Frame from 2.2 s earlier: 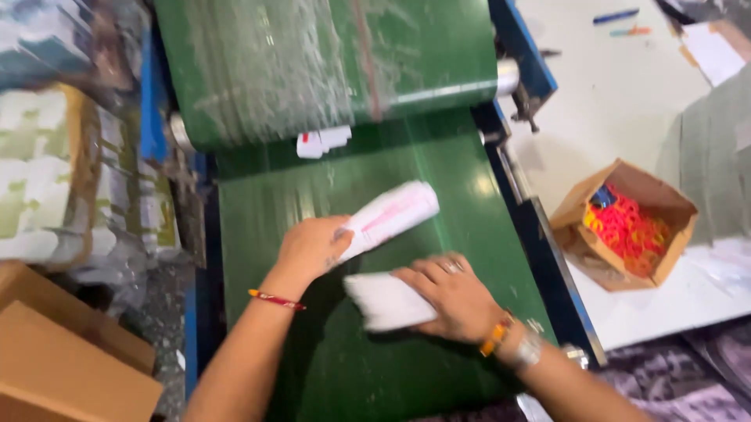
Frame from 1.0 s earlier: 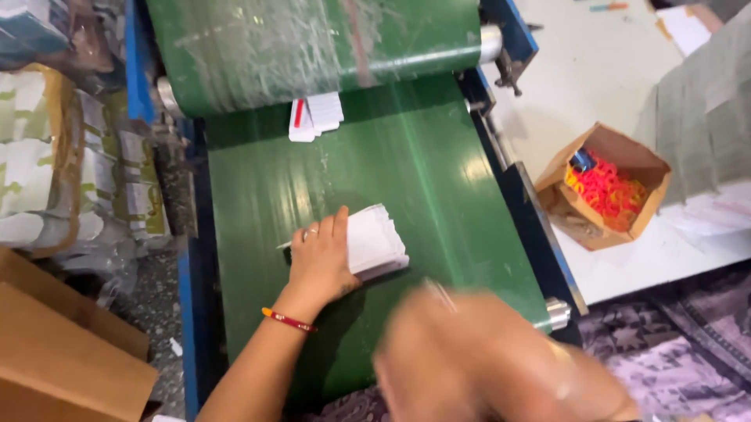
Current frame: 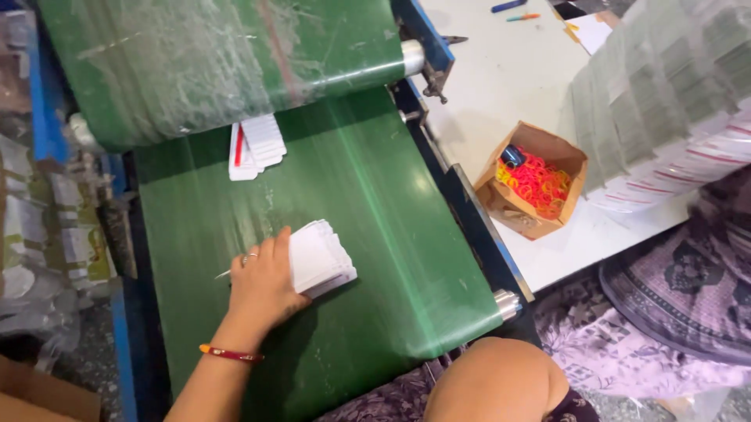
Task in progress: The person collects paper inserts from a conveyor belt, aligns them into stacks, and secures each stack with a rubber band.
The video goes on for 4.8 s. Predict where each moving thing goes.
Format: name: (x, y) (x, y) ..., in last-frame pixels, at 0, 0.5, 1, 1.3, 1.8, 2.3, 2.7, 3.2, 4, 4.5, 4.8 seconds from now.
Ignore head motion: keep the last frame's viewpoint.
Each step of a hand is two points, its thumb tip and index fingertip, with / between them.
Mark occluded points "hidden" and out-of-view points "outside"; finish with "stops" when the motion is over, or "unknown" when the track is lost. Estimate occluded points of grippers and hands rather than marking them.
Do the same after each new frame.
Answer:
stack of white paper inserts: (305, 260) (302, 254) (269, 293) (322, 308) (303, 326) (323, 372) (327, 302) (330, 308) (322, 282) (262, 287) (341, 313)
thin yellow-green rubber band: hidden hidden hidden hidden hidden (413, 267) (375, 337) (386, 280) (354, 339) hidden hidden
left hand: (305, 301)/(284, 229) (292, 283)/(276, 238) (261, 330)/(287, 282) (295, 346)/(341, 300) (282, 373)/(330, 308) (284, 397)/(326, 312) (330, 354)/(288, 277) (321, 345)/(290, 285) (330, 334)/(293, 261) (262, 313)/(274, 259) (327, 346)/(326, 278)
right hand: (377, 347)/(329, 341) (522, 172)/(528, 166) (528, 174)/(535, 164) (362, 270)/(361, 266) (353, 299)/(347, 292) (426, 248)/(416, 251) (414, 374)/(360, 305) (412, 377)/(384, 262) (387, 417)/(346, 348) (394, 362)/(371, 332) (402, 314)/(399, 266)

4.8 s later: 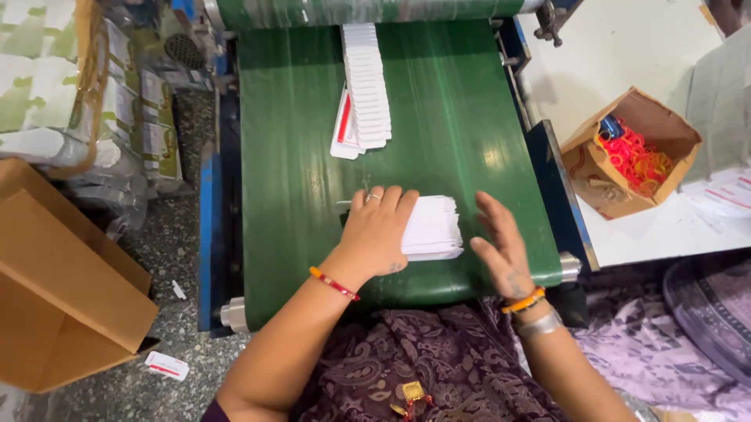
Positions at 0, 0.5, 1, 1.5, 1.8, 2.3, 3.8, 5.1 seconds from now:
stack of white paper inserts: (417, 227) (407, 242) (400, 244) (718, 252) (678, 228) (678, 228) hidden hidden
stack of white paper inserts: (359, 108) (359, 108) (364, 122) (346, 179) (348, 219) (408, 266) (482, 241) (395, 84)
left hand: (396, 254)/(412, 190) (367, 242)/(350, 195) (341, 145)/(319, 138) (310, 195)/(302, 194) (308, 248)/(301, 245) (367, 256)/(402, 243) (346, 205)/(370, 209) (371, 57)/(382, 62)
right hand: (476, 241)/(483, 197) (431, 278)/(452, 198) (423, 275)/(410, 214) (689, 259)/outside (634, 212)/(694, 197) (415, 278)/(400, 263) (492, 246)/(485, 225) (390, 56)/(379, 67)

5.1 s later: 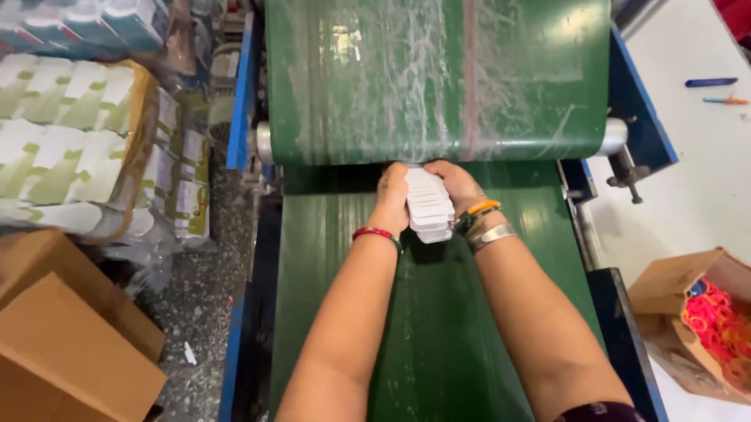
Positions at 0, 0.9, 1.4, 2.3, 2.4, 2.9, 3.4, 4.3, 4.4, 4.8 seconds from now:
stack of white paper inserts: (428, 203) (469, 405) (454, 375) (404, 384) (419, 377) (513, 352) (512, 358) (451, 370) (452, 374) (425, 371)
left hand: (403, 169)/(414, 172) outside/(441, 366) (426, 402)/(445, 342) (392, 396)/(391, 313) (389, 344)/(374, 273) (390, 175)/(392, 173) (380, 152)/(377, 157) (425, 407)/(442, 320) (424, 413)/(442, 323) (410, 414)/(430, 319)
right hand: (424, 173)/(411, 183) outside/(489, 361) (567, 410)/(603, 339) (410, 419)/(414, 360) (433, 407)/(440, 352) (516, 380)/(539, 343) (515, 386)/(535, 346) (498, 407)/(524, 314) (532, 384)/(551, 302) (434, 400)/(435, 332)

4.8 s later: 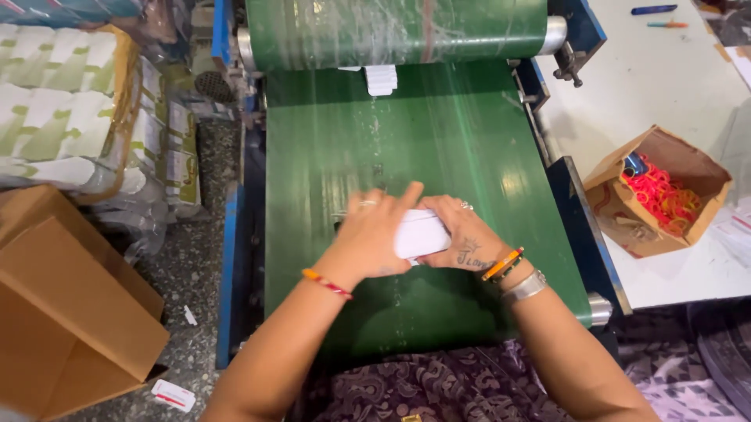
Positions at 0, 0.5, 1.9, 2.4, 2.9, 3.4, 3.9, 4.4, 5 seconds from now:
stack of white paper inserts: (413, 233) (401, 227) (434, 212) (426, 209) (423, 215) (421, 220) (424, 227) (419, 224) (417, 280)
left hand: (402, 268)/(414, 185) (397, 260)/(387, 202) (392, 188)/(402, 177) (411, 247)/(409, 173) (403, 248)/(404, 191) (403, 252)/(407, 195) (403, 254)/(408, 206) (412, 259)/(398, 205) (399, 311)/(432, 277)
right hand: (423, 259)/(420, 203) (416, 254)/(409, 195) (450, 245)/(450, 184) (472, 220)/(483, 151) (550, 173)/(557, 157) (639, 181)/(649, 178) (638, 186)/(637, 183) (663, 170)/(663, 172) (443, 268)/(445, 264)

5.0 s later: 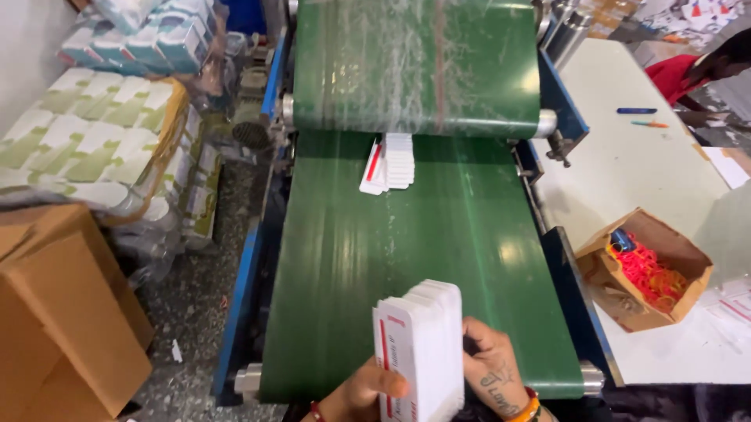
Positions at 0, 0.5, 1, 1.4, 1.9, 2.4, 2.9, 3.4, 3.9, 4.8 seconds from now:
stack of white paper inserts: (420, 352) (435, 338) (415, 304) (388, 284) (417, 310) (404, 311) (580, 351) (679, 336) (679, 336) hidden
stack of white paper inserts: (387, 164) (387, 164) (387, 164) (387, 164) (387, 164) (387, 164) (383, 212) (383, 287) (454, 321) (479, 311)
thin yellow-green rubber band: hidden (509, 298) (435, 369) (403, 337) hidden hidden hidden hidden hidden hidden
left hand: (400, 382)/(433, 351) (424, 386)/(405, 305) (426, 351)/(402, 283) (380, 296)/(398, 276) (403, 347)/(389, 268) (360, 293)/(353, 267) (355, 225)/(346, 224) (343, 310)/(338, 305) (426, 315)/(428, 309) (467, 356)/(469, 359)
right hand: (443, 344)/(445, 340) (560, 365)/(534, 303) outside/(430, 376) (487, 376)/(471, 343) (464, 338)/(486, 274) (426, 353)/(427, 274) (572, 400)/(612, 353) (652, 325)/(698, 317) (445, 349)/(437, 331) (490, 314)/(477, 309)

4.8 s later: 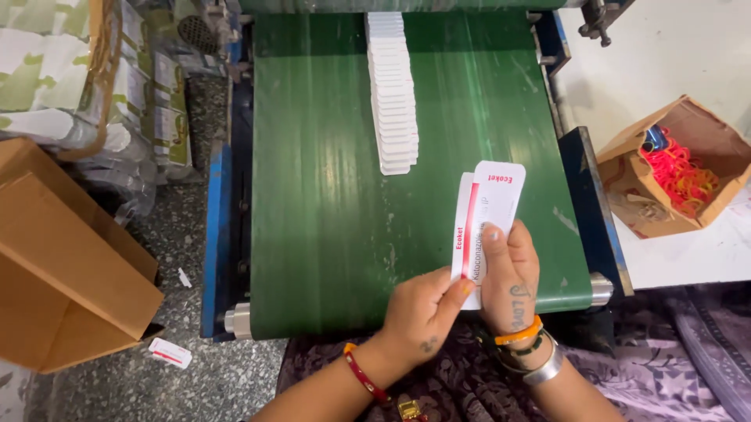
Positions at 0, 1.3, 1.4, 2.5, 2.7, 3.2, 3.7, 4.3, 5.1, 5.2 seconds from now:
stack of white paper inserts: (485, 232) (404, 97) (405, 86) (429, 172) (479, 204) (424, 204) (389, 203) (370, 207) (373, 224) (373, 223)
left hand: (467, 281)/(470, 282) (402, 112)/(387, 111) (404, 100)/(387, 97) (419, 176)/(399, 135) (456, 236)/(420, 140) (416, 222)/(432, 160) (382, 236)/(399, 161) (369, 165)/(373, 166) (378, 190)/(383, 189) (377, 188)/(383, 187)
right hand: (495, 230)/(481, 224) (438, 97)/(410, 103) (436, 91)/(411, 98) (436, 182)/(429, 146) (448, 225)/(476, 163) (484, 245)/(515, 169) (424, 228)/(437, 153) (389, 241)/(399, 190) (390, 262)/(400, 189) (394, 256)/(400, 191)

